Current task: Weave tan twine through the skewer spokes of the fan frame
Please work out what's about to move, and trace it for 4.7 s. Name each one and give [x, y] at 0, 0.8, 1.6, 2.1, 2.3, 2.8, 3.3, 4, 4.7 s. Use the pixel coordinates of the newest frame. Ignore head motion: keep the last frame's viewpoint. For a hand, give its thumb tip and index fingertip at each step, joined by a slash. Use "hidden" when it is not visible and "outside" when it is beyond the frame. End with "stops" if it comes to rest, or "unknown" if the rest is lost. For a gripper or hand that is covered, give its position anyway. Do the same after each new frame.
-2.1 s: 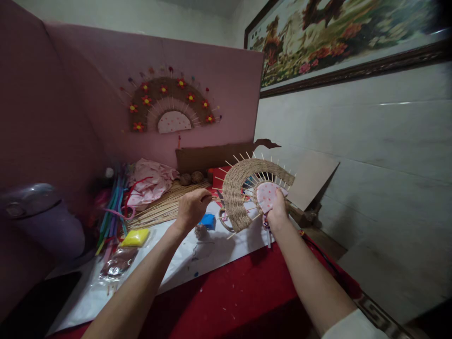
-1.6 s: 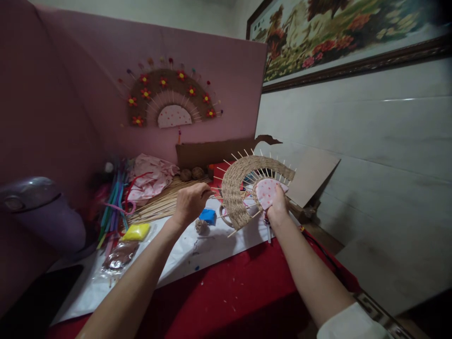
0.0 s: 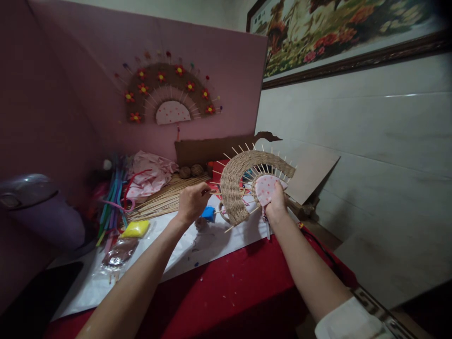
left hand: [211, 191]/[211, 192] [210, 189]/[206, 192] [209, 188]/[205, 191] [207, 185]/[203, 188] [206, 185]/[203, 187] [208, 186]/[204, 188] [206, 185]/[202, 187] [211, 188]/[205, 191] [213, 192]/[205, 194]
right hand: [277, 182]/[270, 181] [281, 183]/[275, 183] [280, 183]/[274, 182] [284, 184]/[279, 185] [284, 184]/[279, 185] [282, 183]/[276, 183] [282, 183]/[277, 184] [276, 182]/[271, 182] [273, 182]/[271, 183]

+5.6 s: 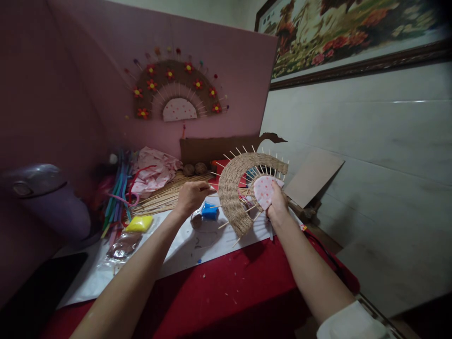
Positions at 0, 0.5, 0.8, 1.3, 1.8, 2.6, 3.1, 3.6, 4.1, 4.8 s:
woven twine fan frame with skewer spokes: [249, 185] [248, 186] [247, 187] [245, 189] [246, 190] [241, 193] [240, 194] [240, 194] [238, 199] [237, 204]
strand of tan twine: [215, 190] [213, 187] [211, 185] [210, 185] [209, 185] [208, 184] stops
left hand: [215, 188]/[210, 193] [214, 187]/[210, 190] [207, 185]/[207, 186] [208, 185]/[206, 186] [207, 184]/[203, 187] [206, 184]/[204, 186] [206, 183]/[204, 184] [205, 184]/[206, 184] [201, 184]/[203, 185] [204, 186]/[203, 187]
right hand: [272, 182]/[268, 182] [272, 182]/[267, 181] [269, 180]/[263, 180] [266, 182]/[262, 182] [268, 181]/[263, 181] [262, 184]/[259, 183] [260, 183]/[255, 183] [259, 183]/[255, 183] [255, 185]/[250, 185] [253, 187]/[250, 188]

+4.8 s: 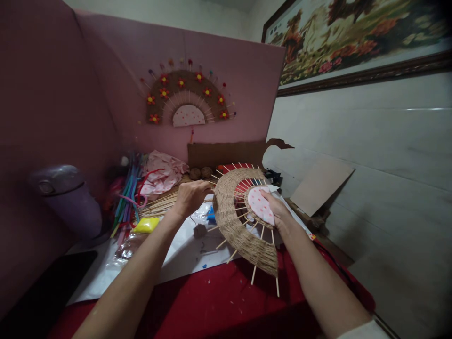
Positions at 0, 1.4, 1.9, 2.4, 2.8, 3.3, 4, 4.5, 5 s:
woven twine fan frame with skewer spokes: [244, 209] [245, 210] [241, 195] [236, 179] [246, 168] [268, 166] [300, 173] [290, 169] [291, 169]
small ball of tan twine: [200, 231] hidden hidden hidden hidden hidden [144, 193] [155, 199] [164, 205]
strand of tan twine: [213, 187] [205, 186] [210, 190] [229, 201] [242, 209] [225, 197] [208, 184] [210, 209] [224, 215]

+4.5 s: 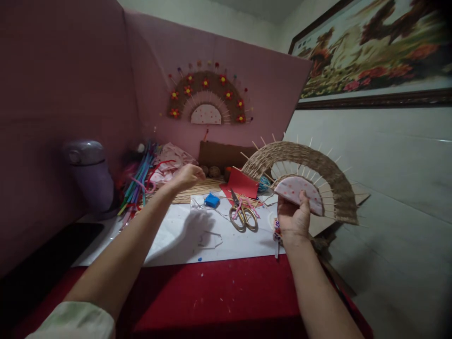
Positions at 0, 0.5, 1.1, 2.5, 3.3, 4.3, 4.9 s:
woven twine fan frame with skewer spokes: [300, 179] [301, 179] [283, 182] [268, 177] [248, 192] hidden [243, 193]
small ball of tan twine: [162, 186] [170, 194] stops
strand of tan twine: [213, 205] [225, 214] [214, 208] [204, 208] [224, 235] [225, 229] [213, 212]
left hand: [198, 183]/[206, 184] [223, 212]/[225, 215] [211, 206]/[212, 205] [197, 203]/[198, 201] [208, 221]/[212, 228] [210, 218]/[214, 222] [211, 214]/[214, 213]
right hand: [303, 191]/[302, 188] [302, 191]/[302, 188] [290, 194]/[289, 191] [281, 193]/[279, 188] [249, 198]/[253, 196] unknown

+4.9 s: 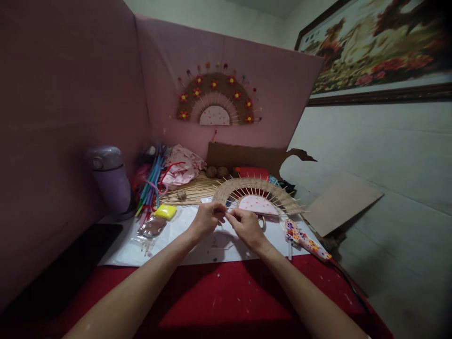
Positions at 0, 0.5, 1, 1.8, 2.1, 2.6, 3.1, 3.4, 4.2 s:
left hand: [224, 215]/[227, 214] [223, 213]/[226, 218] [223, 217]/[223, 223] [246, 305]/[263, 312] [227, 217]/[233, 216] [229, 214]/[229, 221] [227, 219]/[232, 224] [229, 218]/[233, 220] [232, 213]/[231, 217]
right hand: [228, 214]/[228, 223] [230, 214]/[228, 218] [231, 218]/[227, 222] [232, 212]/[229, 216] [231, 217]/[229, 221] [237, 214]/[234, 212] [234, 218]/[231, 220] [240, 213]/[239, 216] [236, 213]/[235, 213]

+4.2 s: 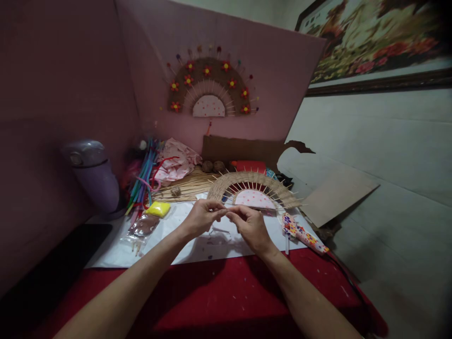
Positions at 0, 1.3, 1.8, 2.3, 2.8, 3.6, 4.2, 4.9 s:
strand of tan twine: [227, 211] [227, 211] [227, 211] [233, 208] [232, 211] [221, 191] [225, 215] [228, 197]
left hand: [228, 209]/[227, 214] [226, 208]/[227, 216] [226, 212]/[227, 220] [226, 206]/[225, 213] [231, 215]/[229, 224] [181, 186]/[185, 186] [201, 198]/[204, 200] [182, 191]/[186, 189]
right hand: [231, 209]/[230, 210] [232, 214]/[230, 215] [231, 215]/[228, 218] [245, 206]/[242, 211] [234, 215]/[232, 211] [258, 197]/[257, 196] [245, 203]/[244, 212] [274, 198]/[270, 202]

